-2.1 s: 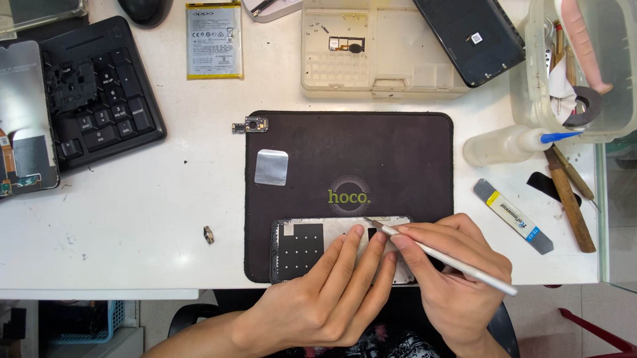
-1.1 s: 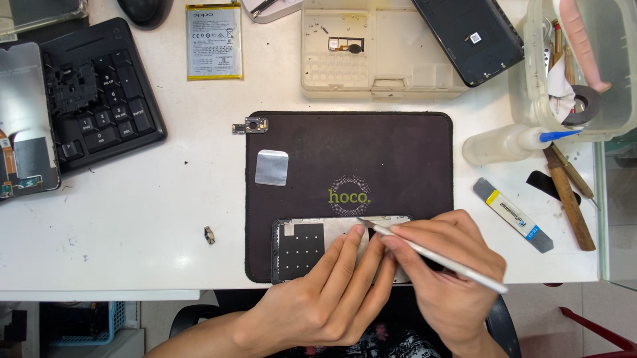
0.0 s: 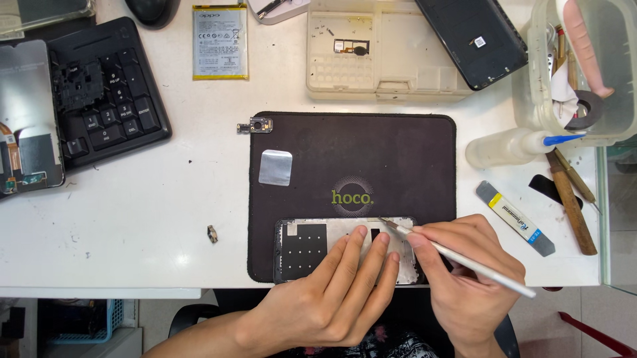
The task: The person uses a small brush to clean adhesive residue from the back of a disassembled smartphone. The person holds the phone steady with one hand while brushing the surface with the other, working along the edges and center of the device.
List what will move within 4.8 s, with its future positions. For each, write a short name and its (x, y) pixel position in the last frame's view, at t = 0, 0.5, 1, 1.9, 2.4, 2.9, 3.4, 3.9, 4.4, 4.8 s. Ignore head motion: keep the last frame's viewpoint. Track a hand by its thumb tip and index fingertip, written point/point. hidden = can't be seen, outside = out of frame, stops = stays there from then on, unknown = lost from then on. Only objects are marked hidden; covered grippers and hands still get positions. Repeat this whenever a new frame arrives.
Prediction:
silver and black smartphone frame: (347, 252) (348, 251) (347, 251) (344, 256) (348, 256) outside (271, 326) (400, 260) (408, 262) (397, 260)
silver-handled craft knife: (457, 258) (440, 260) (422, 255) (486, 318) (532, 301) (366, 261) (413, 319) (568, 296) (477, 259) (476, 258)
left hand: (379, 282)/(386, 250) (378, 282)/(384, 251) (379, 281)/(380, 252) (385, 328)/(362, 328) (339, 298)/(321, 226) outside/(133, 335) outside/(218, 307) (393, 301)/(374, 256) (394, 290)/(387, 258) (384, 282)/(382, 258)
right hand: (408, 233)/(415, 223) (390, 239)/(399, 223) (381, 242)/(389, 228) (448, 323)/(447, 306) (477, 265)/(472, 246) (344, 265)/(377, 234) (392, 328)/(389, 306) (568, 283)/(530, 270) (459, 255)/(461, 240) (460, 255)/(460, 239)

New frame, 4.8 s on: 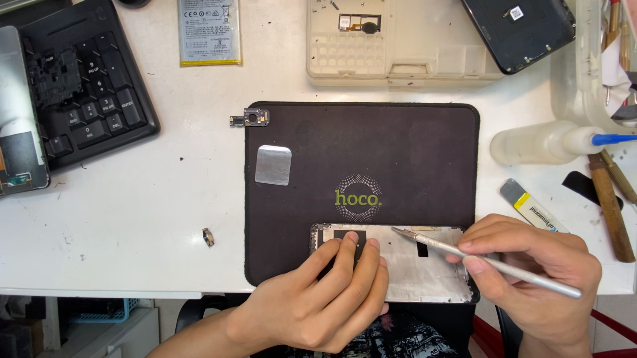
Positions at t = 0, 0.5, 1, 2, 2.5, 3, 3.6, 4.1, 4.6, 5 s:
silver-handled craft knife: (486, 262) (487, 269) (486, 269) (480, 274) (479, 273) (479, 274) (487, 272) (484, 268) stops
left hand: (379, 287)/(378, 260) (386, 299)/(376, 260) (387, 299)/(374, 260) (385, 297)/(377, 261) (388, 301)/(377, 261) stops
right hand: (467, 256)/(468, 239) (466, 268)/(467, 248) (467, 268)/(468, 249) (459, 269)/(462, 250) (462, 269)/(464, 250) (459, 269)/(461, 250) (466, 266)/(469, 248) (466, 262)/(469, 244) stops

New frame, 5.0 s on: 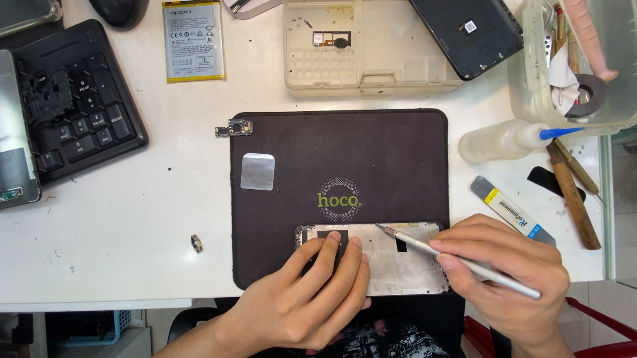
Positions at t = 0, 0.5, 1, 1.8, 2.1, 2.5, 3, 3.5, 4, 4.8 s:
silver-handled craft knife: (458, 260) (453, 263) (465, 265) (456, 262) (451, 265) (457, 270) (443, 267) (455, 264) (452, 262) (448, 262)
left hand: (369, 296)/(361, 260) (364, 288)/(361, 259) (357, 284)/(361, 261) (362, 287)/(360, 261) (361, 286)/(360, 261) (367, 296)/(361, 261) (370, 295)/(362, 261) stops
right hand: (442, 251)/(441, 235) (439, 253)/(439, 237) (441, 251)/(441, 235) (437, 252)/(436, 236) (432, 253)/(432, 237) (432, 255)/(431, 241) (425, 259)/(426, 245) (435, 260)/(438, 243) (431, 262)/(433, 242) (429, 261)/(431, 242)

